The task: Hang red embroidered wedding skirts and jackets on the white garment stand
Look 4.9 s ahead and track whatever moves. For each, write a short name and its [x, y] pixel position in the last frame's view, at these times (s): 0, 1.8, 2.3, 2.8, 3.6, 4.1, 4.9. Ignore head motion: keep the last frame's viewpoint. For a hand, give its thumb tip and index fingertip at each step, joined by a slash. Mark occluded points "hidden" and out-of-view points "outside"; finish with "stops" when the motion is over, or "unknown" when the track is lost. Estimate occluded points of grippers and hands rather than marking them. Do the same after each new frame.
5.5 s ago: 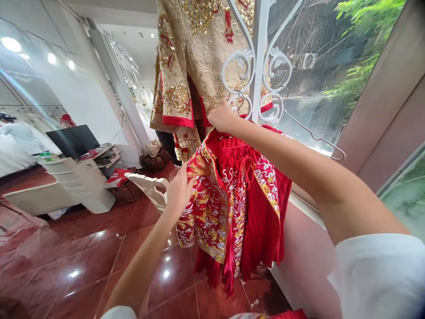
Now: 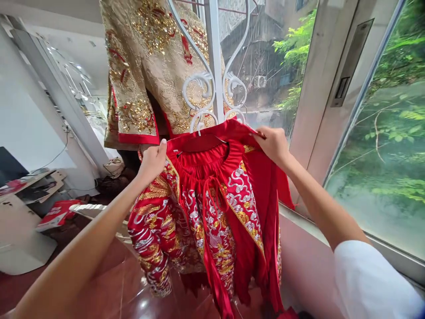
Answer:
red embroidered wedding jacket: [203, 204] [196, 191] [194, 200] [210, 206] [209, 205] [207, 225] [211, 216]
right hand: [254, 134]/[257, 140] [265, 176]/[262, 183] [269, 184]/[259, 182] [266, 169]/[259, 179] [236, 146]/[237, 153] [246, 147]/[243, 157] [242, 153]/[243, 159]

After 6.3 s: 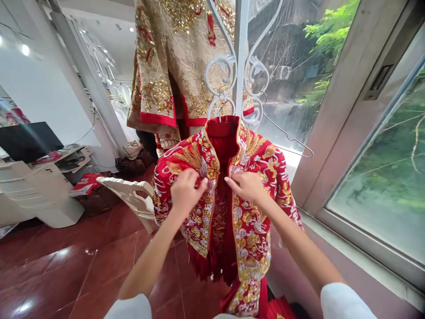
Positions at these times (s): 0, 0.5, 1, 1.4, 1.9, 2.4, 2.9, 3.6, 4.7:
red embroidered wedding jacket: [224, 195] [221, 188] [220, 191] [223, 187] [222, 185] [219, 188] [215, 192] [218, 192] [225, 194]
left hand: [203, 177]/[197, 175] [187, 157]/[174, 150] [224, 135]/[227, 129] [227, 132]/[234, 118] [225, 132]/[232, 120] [221, 149]/[215, 132] [223, 198]/[224, 196] [208, 187]/[204, 183] [200, 130]/[196, 140]
right hand: [231, 175]/[236, 183] [259, 143]/[259, 134] [266, 140]/[261, 139] [283, 123]/[275, 135] [284, 145]/[278, 148] [279, 173]/[268, 171] [272, 191]/[268, 189] [236, 162]/[244, 144] unknown

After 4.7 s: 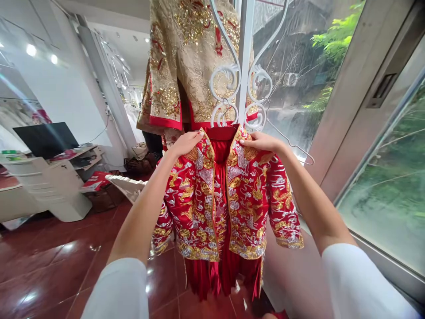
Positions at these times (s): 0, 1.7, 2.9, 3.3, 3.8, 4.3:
red embroidered wedding jacket: [224, 195] [219, 181] [217, 177] stops
left hand: [203, 132]/[199, 142] [215, 267]/[214, 266] [232, 259]/[230, 261] [236, 262]/[230, 266] [235, 261]/[229, 254] [236, 261]/[231, 252]

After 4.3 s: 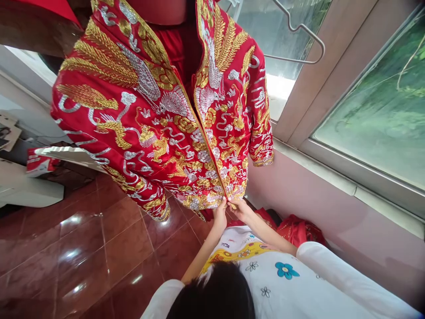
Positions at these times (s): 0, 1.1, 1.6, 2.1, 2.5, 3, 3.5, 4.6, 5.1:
left hand: [225, 197]/[220, 191] [225, 197]/[220, 194] [224, 197]/[220, 195] [224, 198]/[218, 194] [225, 198]/[220, 195] [224, 198]/[220, 195] [224, 198]/[219, 194] [223, 197]/[220, 188] [227, 193]/[234, 186]
right hand: [227, 200]/[231, 198] [228, 201]/[230, 201] [227, 201]/[230, 200] [227, 200]/[231, 197] [227, 201]/[231, 197] [227, 201]/[229, 198] [227, 201]/[229, 198] [235, 198]/[239, 184] [237, 201]/[240, 185]

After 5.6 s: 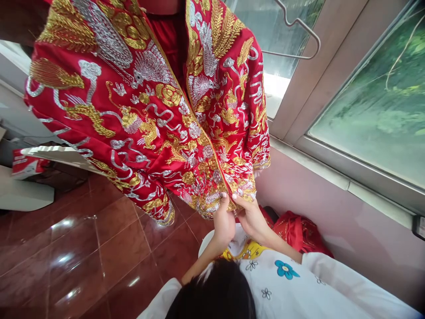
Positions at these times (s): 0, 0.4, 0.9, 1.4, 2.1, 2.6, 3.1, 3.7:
red embroidered wedding jacket: [181, 106] [181, 108] [181, 110] [182, 113] [184, 112] [188, 123] [190, 132] [188, 130]
left hand: [225, 190]/[225, 183] [226, 195]/[217, 187] [223, 194]/[212, 186] [221, 192]/[210, 185] [218, 192]/[208, 186] [220, 197]/[213, 192] unknown
right hand: [233, 196]/[234, 182] [232, 192]/[232, 181] [238, 190]/[249, 205] [227, 192]/[228, 195] [226, 196]/[226, 198] [221, 193]/[225, 198] [208, 190]/[208, 193] [199, 157]/[197, 160]

